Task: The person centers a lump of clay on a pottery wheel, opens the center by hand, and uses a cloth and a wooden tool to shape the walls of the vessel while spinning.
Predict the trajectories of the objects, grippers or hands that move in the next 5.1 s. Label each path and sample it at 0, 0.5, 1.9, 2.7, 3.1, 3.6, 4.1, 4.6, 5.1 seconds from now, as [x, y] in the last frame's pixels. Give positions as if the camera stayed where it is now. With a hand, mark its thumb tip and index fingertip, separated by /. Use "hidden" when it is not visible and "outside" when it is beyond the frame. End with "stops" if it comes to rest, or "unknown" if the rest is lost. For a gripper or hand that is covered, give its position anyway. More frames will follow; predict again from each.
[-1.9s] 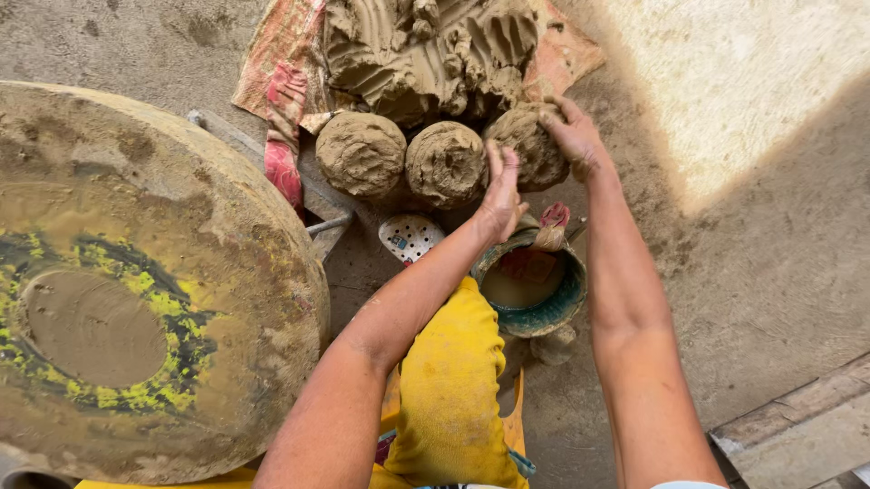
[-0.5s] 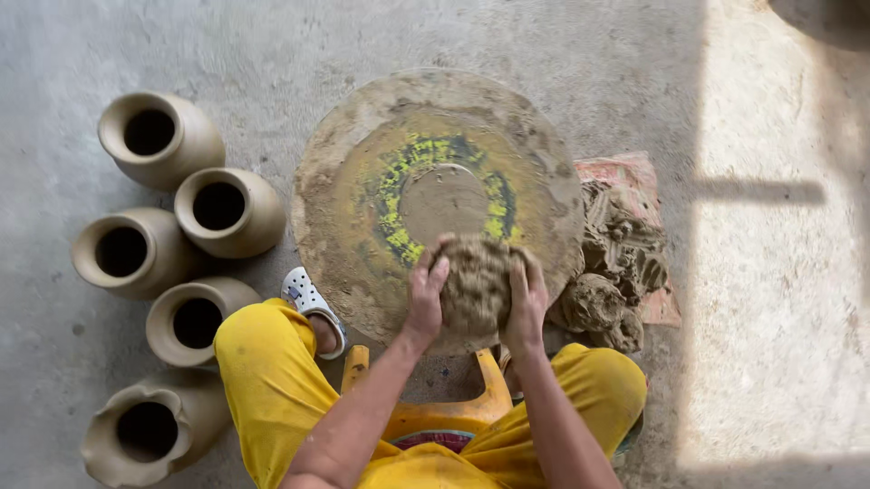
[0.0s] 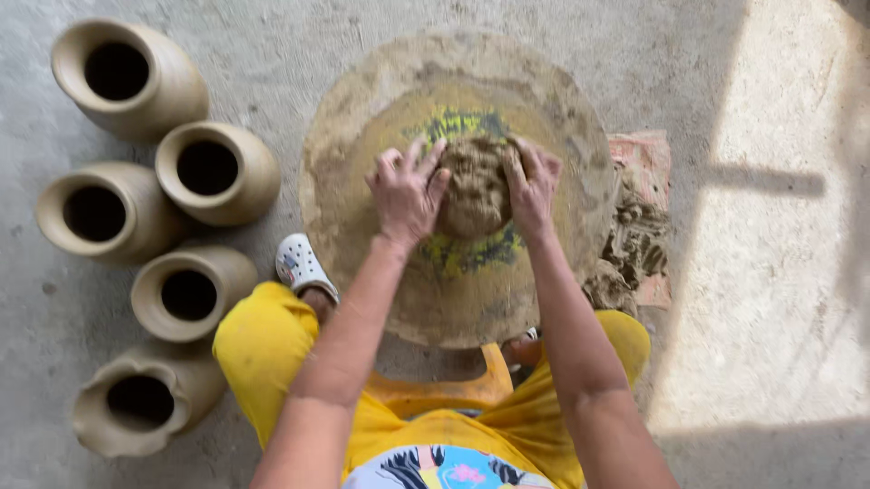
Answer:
round pottery wheel: [457, 187] [457, 187] [457, 187] [477, 188] [471, 206] [476, 214] [476, 193] stops
left hand: [440, 175]/[435, 147] [450, 127]/[454, 111] [341, 173]/[277, 155] [422, 282]/[430, 292] [361, 283]/[341, 281] [472, 351]/[462, 341] [480, 350]/[470, 345] [484, 358]/[482, 351] [485, 352]/[482, 348]
right hand: [512, 164]/[517, 150] [557, 176]/[547, 156] [540, 153]/[546, 119] [525, 113]/[529, 79] [508, 119]/[507, 94] [495, 115]/[509, 96] [516, 106]/[535, 95] [501, 129]/[499, 110] [504, 92]/[520, 76]

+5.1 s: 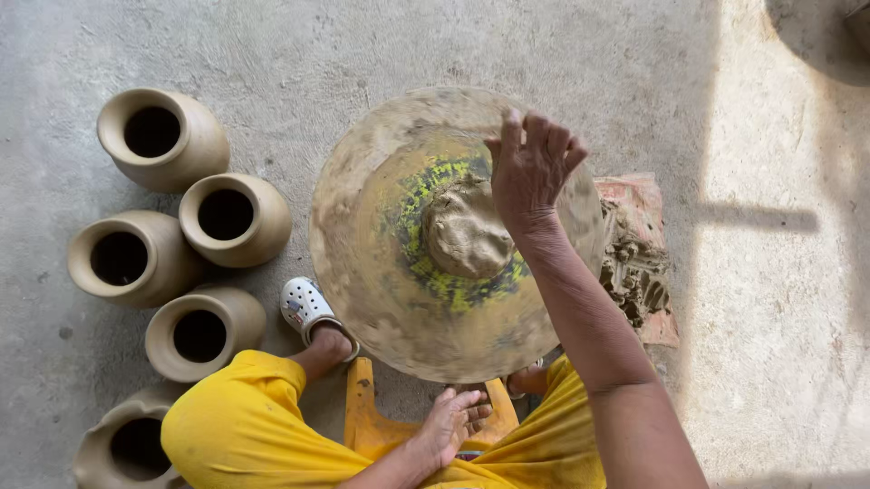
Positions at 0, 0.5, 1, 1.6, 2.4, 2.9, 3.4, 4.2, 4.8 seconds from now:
left hand: [474, 398]/[470, 394] [357, 245]/[312, 220] [329, 276]/[297, 278] [410, 361]/[388, 344] [389, 339]/[356, 328] [330, 242]/[317, 231] [342, 270]/[326, 264] [366, 272]/[337, 274] [350, 270]/[329, 271]
right hand: [485, 145]/[500, 131] [479, 171]/[480, 150] [478, 151]/[474, 135] [470, 178]/[466, 148] [446, 180]/[451, 146] [457, 195]/[467, 152] [476, 216]/[520, 177] [495, 195]/[495, 174] [487, 212]/[510, 176]

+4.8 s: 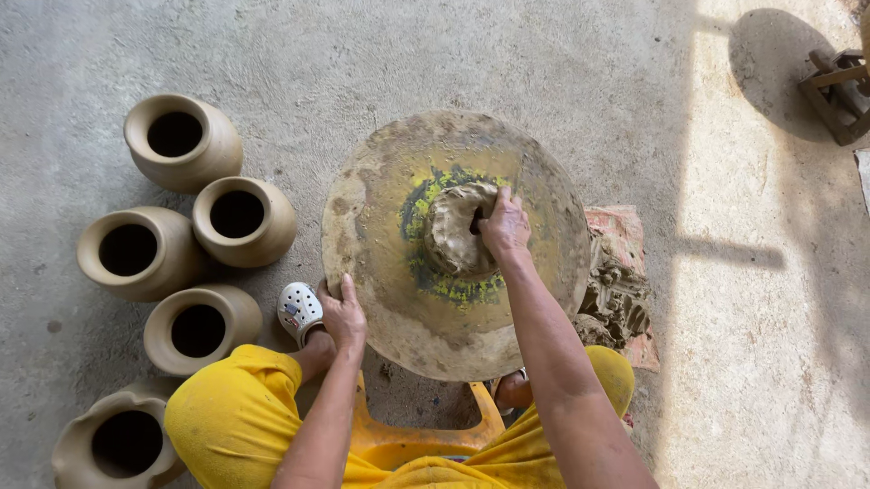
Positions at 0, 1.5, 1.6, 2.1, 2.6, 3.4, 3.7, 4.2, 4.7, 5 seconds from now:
left hand: [348, 277]/[326, 279] [356, 302]/[340, 302] [364, 316]/[347, 318] [346, 293]/[335, 293] [365, 319]/[353, 319] [340, 311]/[334, 314] [364, 339]/[352, 337] [338, 292]/[331, 290] [358, 325]/[347, 327] [356, 324]/[345, 322]
right hand: [481, 228]/[503, 195] [475, 231]/[503, 205] [477, 228]/[497, 205] [470, 234]/[513, 194] [473, 231]/[487, 172] [469, 237]/[499, 174] [471, 229]/[484, 192] [469, 236]/[500, 174] [478, 226]/[471, 181] [468, 234]/[493, 185]

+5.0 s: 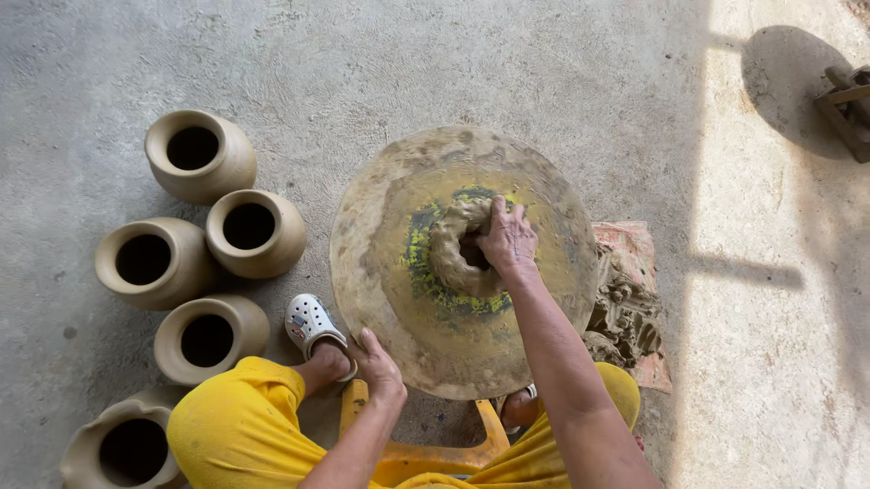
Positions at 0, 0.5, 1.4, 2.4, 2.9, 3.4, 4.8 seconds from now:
round pottery wheel: [464, 262] [470, 260] [465, 265] [464, 267] [464, 268] [459, 266] [454, 246]
left hand: [364, 330]/[354, 328] [357, 327]/[354, 326] [431, 380]/[398, 393] [504, 446]/[502, 428] [502, 451]/[502, 433] [410, 319]/[410, 312] [485, 433]/[478, 424]
right hand: [476, 242]/[501, 194] [488, 245]/[500, 175] [502, 240]/[497, 177] [486, 256]/[495, 194] [509, 247]/[497, 180] [521, 229]/[529, 209] [486, 284]/[498, 267]

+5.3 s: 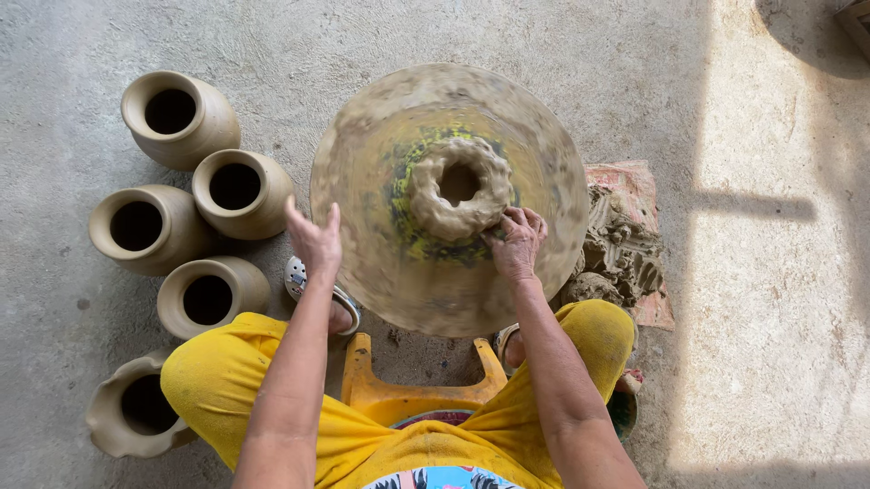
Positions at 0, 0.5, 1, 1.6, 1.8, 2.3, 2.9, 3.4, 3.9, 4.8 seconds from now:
lump of clay: [459, 189] [459, 184] [460, 186] [457, 186] [457, 186] [455, 184] [456, 186] [458, 184] [455, 171] [455, 171]
round pottery wheel: [449, 200] [447, 196] [445, 196] [442, 197] [442, 197] [443, 196] [444, 195] [443, 193] [452, 177] [452, 177]
small scrap of clay: hidden hidden hidden hidden hidden hidden hidden hidden [457, 253] [822, 224]
left hand: [337, 207]/[296, 191] [327, 232]/[301, 239] [318, 218]/[288, 221] [316, 205]/[286, 210] [347, 254]/[310, 269] [339, 238]/[300, 252] [340, 259]/[320, 272] [471, 361]/[464, 345] stops
right hand: [484, 235]/[494, 217] [489, 235]/[496, 217] [482, 236]/[494, 216] [482, 241]/[491, 219] [477, 238]/[491, 222] [474, 238]/[483, 220] [480, 243]/[490, 228] [471, 241]/[488, 221] [454, 269]/[460, 251] [826, 220]/[823, 230]

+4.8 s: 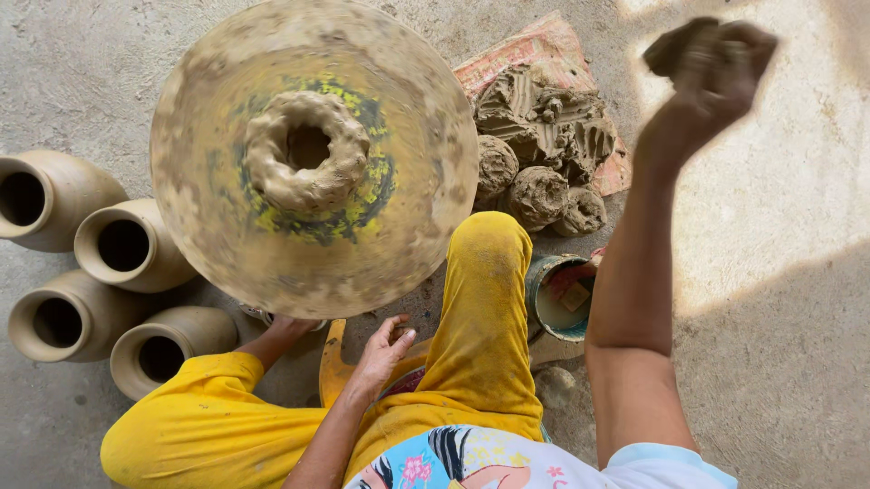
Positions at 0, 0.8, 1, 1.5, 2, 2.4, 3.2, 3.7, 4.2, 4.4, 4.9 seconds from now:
lump of clay: [307, 151] [307, 151] [307, 151] [307, 151] [307, 151] [263, 171] [285, 172] stops
round pottery wheel: [314, 159] [314, 159] [314, 159] [314, 159] [318, 198] [299, 184] [287, 184] [286, 180] [292, 183] [302, 179] [300, 187]
left hand: [412, 333]/[409, 318] [401, 345]/[399, 329] [398, 347]/[394, 329] [397, 339]/[394, 323] [162, 197]/[118, 196] [263, 304]/[279, 305] [351, 333]/[361, 321] [173, 229]/[137, 245] [146, 216]/[110, 229] [186, 232]/[164, 251] [141, 190]/[134, 195]
right hand: [691, 41]/[689, 56] [555, 324]/[553, 318] [535, 308]/[537, 302] [540, 287]/[540, 284] [391, 211]/[359, 184] [283, 158]/[264, 91] [300, 156]/[312, 114] [299, 158]/[310, 116] [306, 155]/[306, 116] stops

